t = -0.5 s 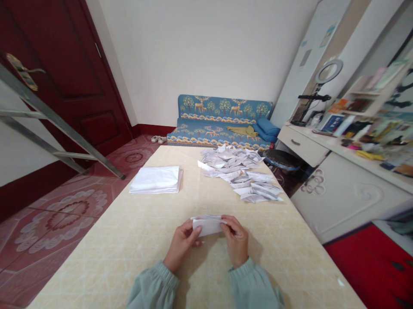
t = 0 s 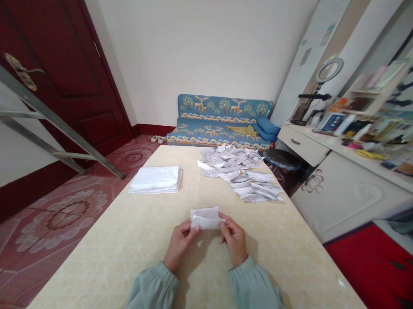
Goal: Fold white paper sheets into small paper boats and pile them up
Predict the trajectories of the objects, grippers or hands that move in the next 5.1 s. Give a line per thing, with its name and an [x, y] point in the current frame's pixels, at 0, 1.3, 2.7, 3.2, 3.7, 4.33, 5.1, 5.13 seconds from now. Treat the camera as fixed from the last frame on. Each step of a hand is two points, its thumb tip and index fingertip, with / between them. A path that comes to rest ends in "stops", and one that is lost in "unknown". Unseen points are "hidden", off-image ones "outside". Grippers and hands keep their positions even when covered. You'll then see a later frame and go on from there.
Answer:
folded white paper sheet: [206, 219] [209, 229] [209, 235] [207, 235] [208, 235] stops
left hand: [201, 228]/[205, 224] [199, 226]/[203, 226] [196, 227]/[192, 234] [195, 229]/[199, 230] [203, 234]/[208, 233] [195, 236]/[199, 225] [200, 237]/[207, 234] [200, 237]/[208, 234]
right hand: [221, 223]/[217, 224] [222, 223]/[222, 225] [223, 224]/[228, 223] [220, 227]/[215, 225] [220, 226]/[215, 224] [184, 229]/[190, 207] [220, 240]/[216, 217] [221, 239]/[216, 217]

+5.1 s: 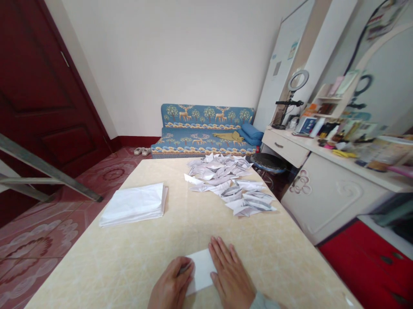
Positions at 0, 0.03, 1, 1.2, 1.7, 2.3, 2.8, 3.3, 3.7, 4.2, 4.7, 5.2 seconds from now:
folded white paper sheet: [202, 270] [202, 270] [208, 267] [204, 270] [203, 270] [205, 267] [206, 260] [200, 271] [201, 274] [202, 264] [198, 301] [200, 280]
left hand: [190, 277]/[199, 269] [191, 276]/[199, 269] [204, 251]/[201, 230] [196, 260]/[198, 238] unknown
right hand: [215, 274]/[207, 246] [216, 273]/[208, 246] [216, 272]/[208, 246] [215, 274]/[209, 245] outside/[172, 259] [173, 308]/[183, 258] [192, 298]/[194, 255] [220, 255]/[229, 231] [223, 254]/[228, 232] [202, 259]/[199, 253] [197, 269]/[194, 275] [208, 264]/[204, 273]

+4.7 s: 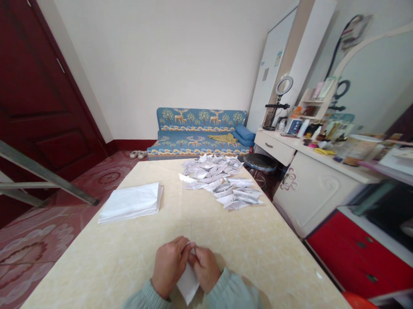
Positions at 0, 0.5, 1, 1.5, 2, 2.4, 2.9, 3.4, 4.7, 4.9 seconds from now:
folded white paper sheet: [188, 279] [191, 263] [197, 247] [197, 249] [194, 274] [186, 238] [190, 241] [195, 245] [197, 241] [198, 240]
left hand: [190, 243]/[188, 253] [162, 226]/[160, 244] [187, 239]/[187, 227] [185, 239]/[186, 230] [194, 256]/[189, 245] [181, 242]/[177, 248] [172, 242]/[173, 228] [184, 263]/[197, 257] [189, 259]/[190, 261] [189, 254]/[189, 257]
right hand: [188, 254]/[186, 260] [197, 248]/[195, 258] [205, 239]/[209, 225] [206, 239]/[205, 229] [197, 249]/[191, 250] [201, 248]/[201, 233] [210, 251]/[200, 250] [214, 247]/[204, 252] [212, 255]/[210, 257] [211, 255]/[210, 258]

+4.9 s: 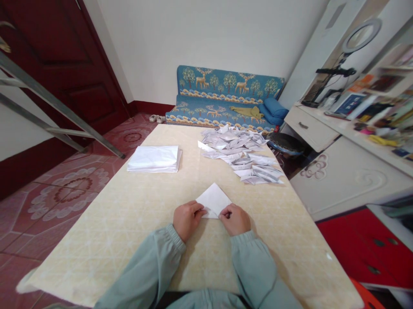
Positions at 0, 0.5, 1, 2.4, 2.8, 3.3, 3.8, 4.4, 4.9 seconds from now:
folded white paper sheet: [214, 202] [214, 202] [214, 202] [213, 202] [213, 206] [218, 216] [212, 231] [211, 233] [210, 236]
left hand: [205, 210]/[204, 212] [205, 207]/[203, 209] [204, 208]/[206, 209] [205, 237]/[201, 212] [209, 236]/[213, 218] [206, 224]/[208, 220] [201, 224]/[211, 222] [208, 219]/[214, 223] [200, 221]/[214, 227]
right hand: [224, 216]/[222, 217] [225, 216]/[223, 218] [225, 215]/[223, 217] [216, 227]/[208, 215] [221, 221]/[216, 211] [227, 229]/[223, 228] [199, 296]/[191, 288] [214, 288]/[204, 272] [222, 206]/[223, 198]

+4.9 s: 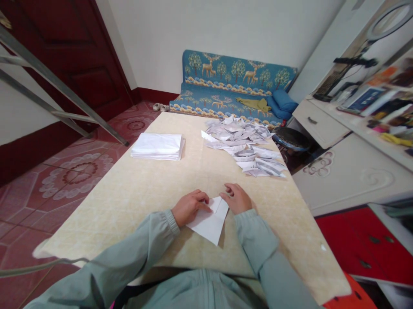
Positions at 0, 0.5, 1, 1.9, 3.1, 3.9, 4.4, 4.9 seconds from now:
left hand: [200, 207]/[214, 213] [207, 230]/[215, 216] [196, 209]/[191, 192] [199, 206]/[192, 207] [199, 210]/[198, 209] [203, 215]/[205, 216] [204, 217]/[207, 217] [196, 215]/[204, 215]
right hand: [223, 194]/[224, 187] [224, 207]/[223, 207] [212, 200]/[212, 203] [208, 199]/[213, 200] [210, 199]/[213, 200] [208, 200]/[213, 200] [209, 199]/[213, 200] [208, 201]/[212, 205]

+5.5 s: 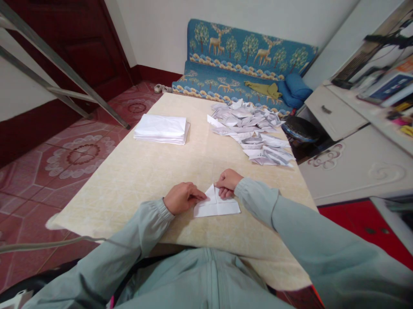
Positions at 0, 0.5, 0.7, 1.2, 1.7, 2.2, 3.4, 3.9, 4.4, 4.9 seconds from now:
folded white paper sheet: [215, 203] [215, 204] [215, 204] [215, 204] [213, 203] [212, 203] [219, 203] [208, 202] [208, 202] [207, 208]
left hand: [200, 199]/[209, 199] [203, 200]/[213, 197] [203, 199]/[214, 191] [202, 200]/[214, 190] [204, 204]/[214, 191] [202, 204]/[211, 195] [217, 228]/[222, 210] [216, 228]/[221, 213] [212, 227]/[216, 211] [195, 228]/[202, 210]
right hand: [211, 187]/[218, 191] [212, 186]/[218, 188] [212, 186]/[218, 187] [212, 186]/[219, 187] [217, 190]/[218, 189] [219, 205]/[212, 201] [242, 205]/[233, 201] [213, 210]/[210, 190] [214, 222]/[212, 199] [211, 224]/[212, 201]

